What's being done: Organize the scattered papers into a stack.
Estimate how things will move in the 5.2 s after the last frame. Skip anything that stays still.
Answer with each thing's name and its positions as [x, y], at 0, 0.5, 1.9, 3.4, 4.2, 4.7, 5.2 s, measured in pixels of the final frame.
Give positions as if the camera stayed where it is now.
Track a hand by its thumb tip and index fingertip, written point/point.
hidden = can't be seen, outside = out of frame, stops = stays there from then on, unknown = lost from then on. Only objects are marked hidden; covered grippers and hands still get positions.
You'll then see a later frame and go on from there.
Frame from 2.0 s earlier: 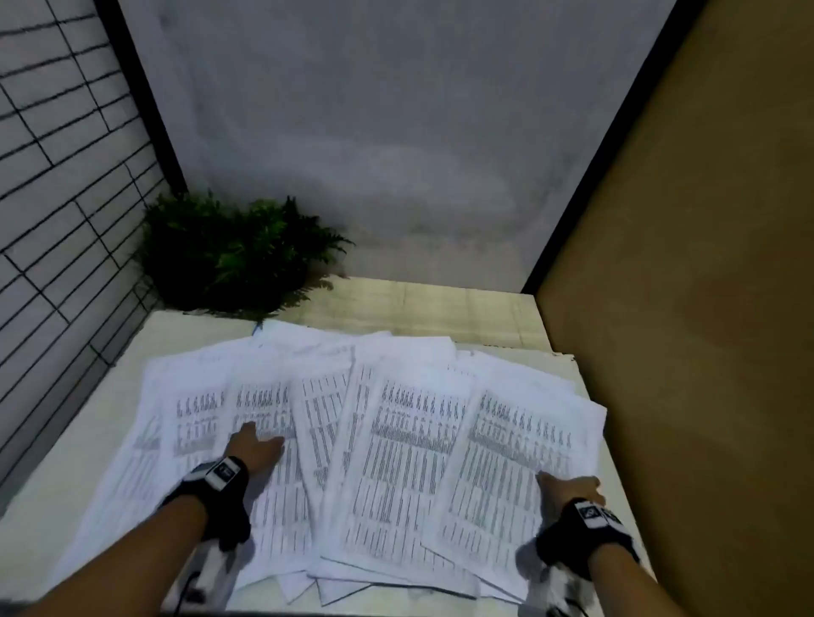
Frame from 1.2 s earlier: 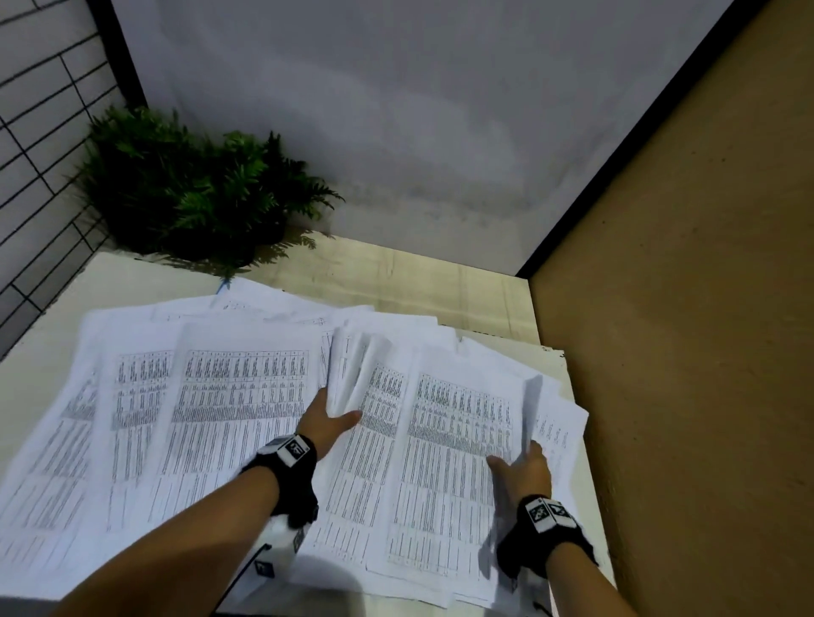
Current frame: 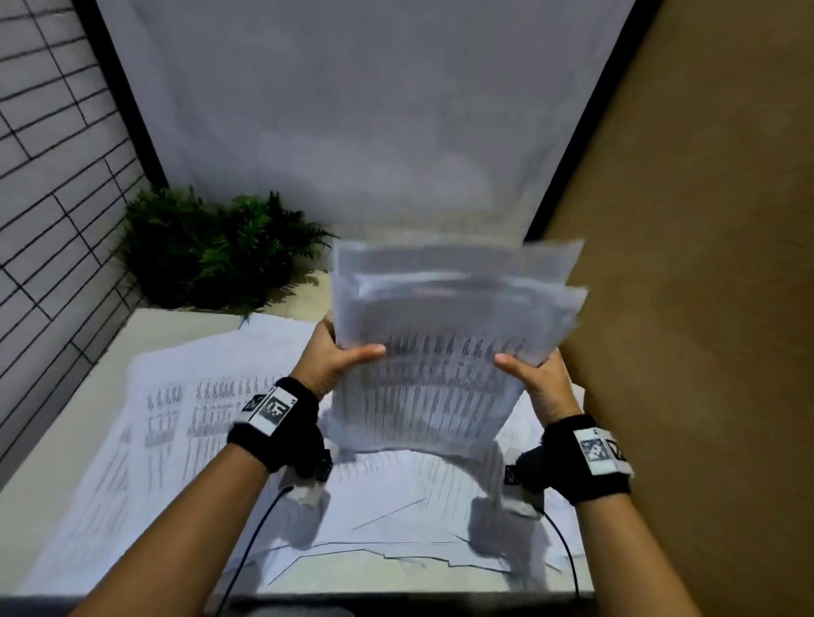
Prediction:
stack of printed papers: [439, 350] [423, 382] [434, 392] [396, 330] [383, 384] [367, 369] [363, 370]
bunch of printed sheets: [216, 413] [216, 413] [292, 401] hidden hidden hidden hidden
left hand: [389, 351]/[375, 306] [397, 393]/[382, 368] [250, 414]/[244, 414] [339, 336]/[318, 301] [331, 361]/[334, 331] [317, 345]/[318, 325] [322, 346]/[317, 344]
right hand: [487, 358]/[499, 334] [454, 396]/[460, 369] [472, 392]/[478, 395] [449, 333]/[455, 313] [440, 379]/[441, 354] [453, 393]/[450, 392] [448, 358]/[443, 356]

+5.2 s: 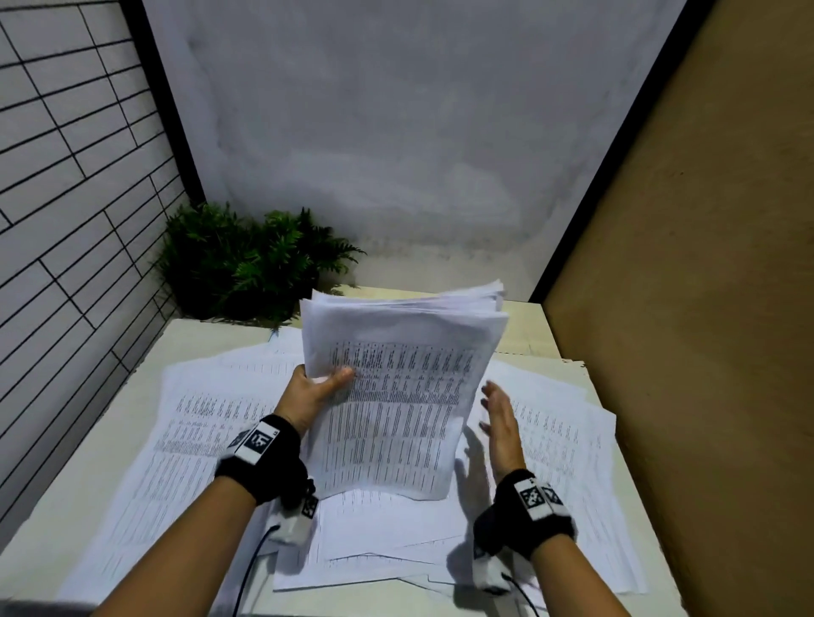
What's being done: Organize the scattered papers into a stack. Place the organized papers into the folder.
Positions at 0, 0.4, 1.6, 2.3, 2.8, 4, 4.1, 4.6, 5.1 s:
stack of printed papers: [394, 392] [411, 348] [451, 363] [451, 381] [455, 396] [435, 272] [431, 284] [428, 400] [387, 387]
bunch of printed sheets: [178, 452] [178, 452] [214, 473] [256, 429] [250, 314] hidden hidden hidden hidden
left hand: [355, 367]/[349, 363] [355, 353]/[347, 303] [178, 481]/[120, 459] [279, 466]/[254, 460] [194, 346]/[204, 341] [386, 334]/[364, 325] [381, 343]/[356, 305] [397, 380]/[384, 349] [350, 383]/[340, 397]
right hand: [481, 383]/[474, 379] [460, 341]/[472, 324] [480, 386]/[490, 390] [482, 402]/[490, 401] [491, 402]/[496, 408] [490, 337]/[506, 322] [475, 356]/[498, 318] [461, 388]/[468, 361] [506, 439]/[535, 421]

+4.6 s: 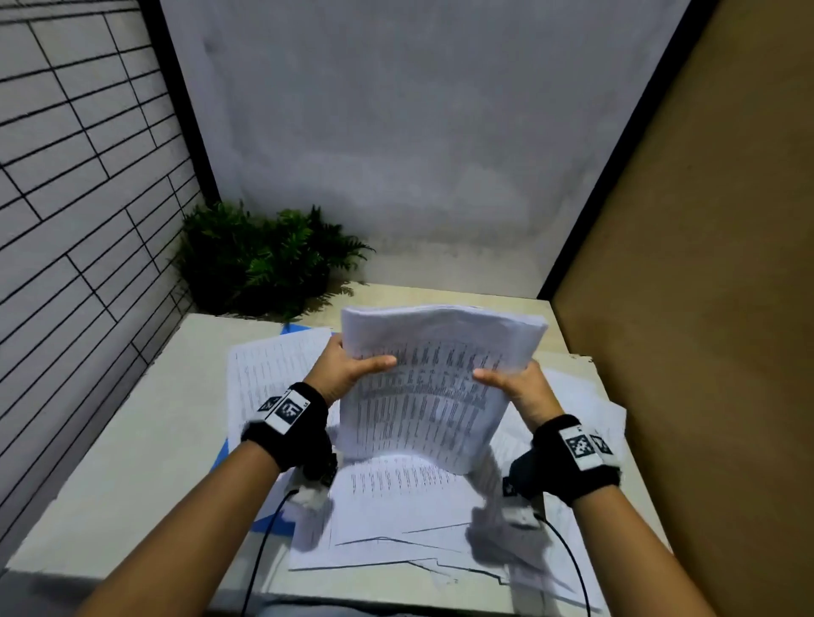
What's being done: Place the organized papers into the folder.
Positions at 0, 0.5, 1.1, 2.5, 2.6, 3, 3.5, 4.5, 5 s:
stack of printed papers: [432, 385] [394, 376] [373, 402] [440, 368] [439, 363] [431, 368] [437, 376] [438, 371] [445, 372]
left hand: [402, 365]/[390, 337] [358, 372]/[348, 385] [335, 385]/[321, 401] [358, 346]/[374, 368] [350, 320]/[373, 354] [389, 363]/[374, 325] [397, 356]/[387, 317] [404, 350]/[389, 326] [403, 372]/[397, 348]
right hand: [465, 374]/[473, 350] [512, 430]/[541, 413] [565, 455]/[573, 453] [503, 380]/[499, 367] [502, 373]/[500, 362] [479, 363]/[493, 340] [495, 348]/[508, 322] [479, 357]/[490, 341] [498, 371]/[490, 351]

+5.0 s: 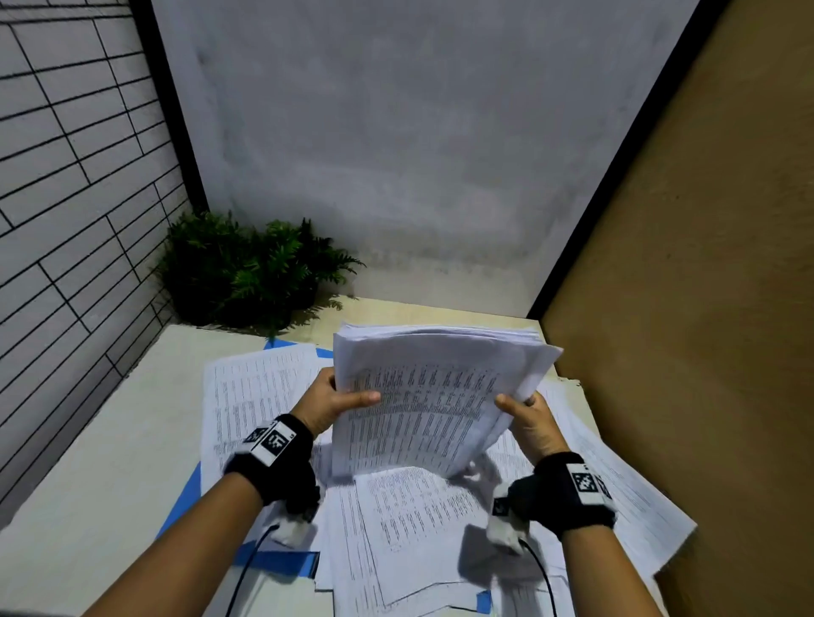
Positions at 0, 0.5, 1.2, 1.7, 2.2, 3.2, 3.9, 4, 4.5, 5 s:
stack of printed papers: [430, 401] [428, 396] [415, 379] [476, 387] [478, 410] [486, 434] [473, 430] [472, 398] [430, 358] [443, 397]
pair of printed sheets: [254, 394] [254, 394] [254, 394] [280, 435] [296, 431] [309, 429] [292, 298] [331, 308] hidden hidden
left hand: [385, 402]/[382, 373] [386, 398]/[381, 372] [379, 382]/[374, 366] [237, 463]/[196, 451] [281, 452]/[239, 434] [287, 440]/[260, 431] [257, 347]/[251, 337] [290, 354]/[286, 338] [371, 377]/[363, 354] [413, 378]/[371, 315]
right hand: [484, 402]/[478, 378] [484, 370]/[485, 344] [449, 389]/[451, 366] [504, 395]/[512, 396] [507, 416]/[518, 418] [521, 445]/[527, 446] [506, 421]/[514, 418] [496, 395]/[500, 391] [484, 350]/[479, 346] [496, 385]/[496, 362]

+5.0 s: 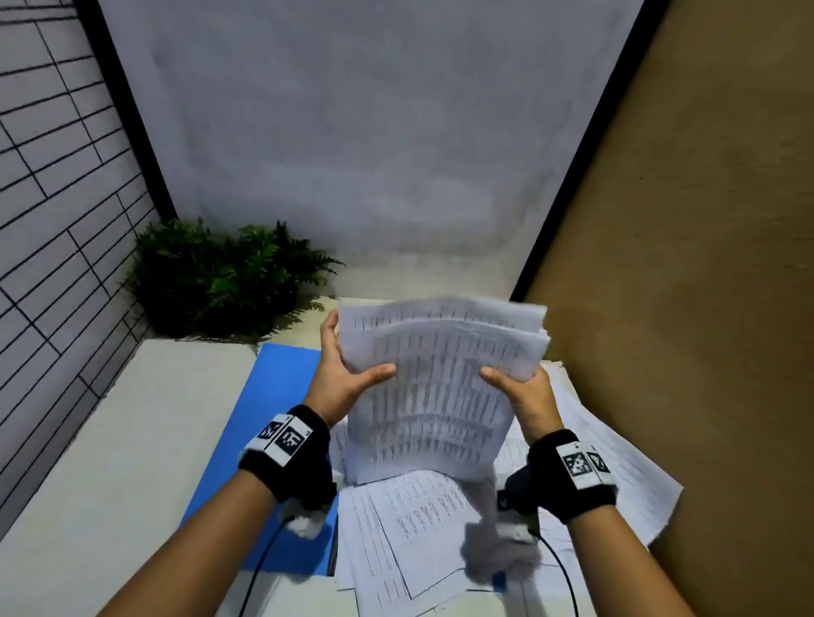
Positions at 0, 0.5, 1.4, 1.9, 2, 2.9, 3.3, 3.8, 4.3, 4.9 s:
stack of printed papers: [435, 388] [426, 390] [365, 394] [325, 401] [303, 396] [408, 348] [419, 394] [405, 390] [364, 404] [356, 415]
pair of printed sheets: [426, 522] [426, 522] [453, 456] [434, 449] [454, 417] [450, 305] hidden hidden hidden hidden
bunch of printed sheets: hidden hidden hidden hidden hidden hidden [457, 516] [457, 516] [457, 516] [461, 448]
left hand: [404, 372]/[357, 313] [401, 405]/[382, 396] [325, 398]/[317, 413] [285, 405]/[277, 416] [264, 403]/[259, 416] [367, 354]/[347, 336] [379, 402]/[363, 368] [380, 403]/[367, 404] [325, 407]/[318, 423] [316, 419]/[310, 434]
right hand: [486, 371]/[484, 349] [441, 427]/[455, 399] [469, 489]/[482, 482] [459, 474]/[477, 467] [495, 444]/[510, 441] [472, 389]/[477, 375] [468, 395]/[478, 364] [431, 421]/[445, 389] [576, 452]/[599, 442] [468, 467]/[495, 456]

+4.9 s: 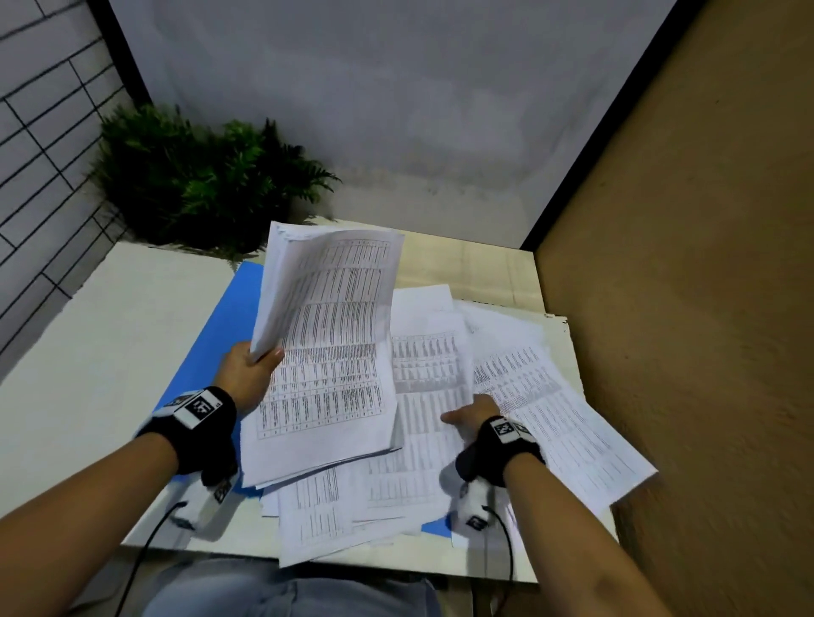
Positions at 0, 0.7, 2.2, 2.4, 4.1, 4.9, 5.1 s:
stack of printed papers: [324, 350] [252, 337] [310, 333] [312, 331] [381, 291] [388, 341] [386, 369]
bunch of printed sheets: [426, 401] [465, 328] hidden hidden hidden hidden hidden
bunch of printed sheets: [566, 426] [566, 426] [512, 429] [475, 422] hidden hidden hidden
left hand: [280, 349]/[270, 364] [202, 344]/[199, 357] [268, 330]/[266, 345] [271, 325]/[270, 327] [255, 273]/[295, 261] [314, 365]/[320, 296] [342, 366]/[338, 311]
right hand: [440, 415]/[473, 406] [509, 342]/[509, 334] [541, 421]/[584, 404] [506, 417]/[527, 419] [458, 309]/[470, 320] [457, 343]/[465, 298] [427, 352]/[447, 319]

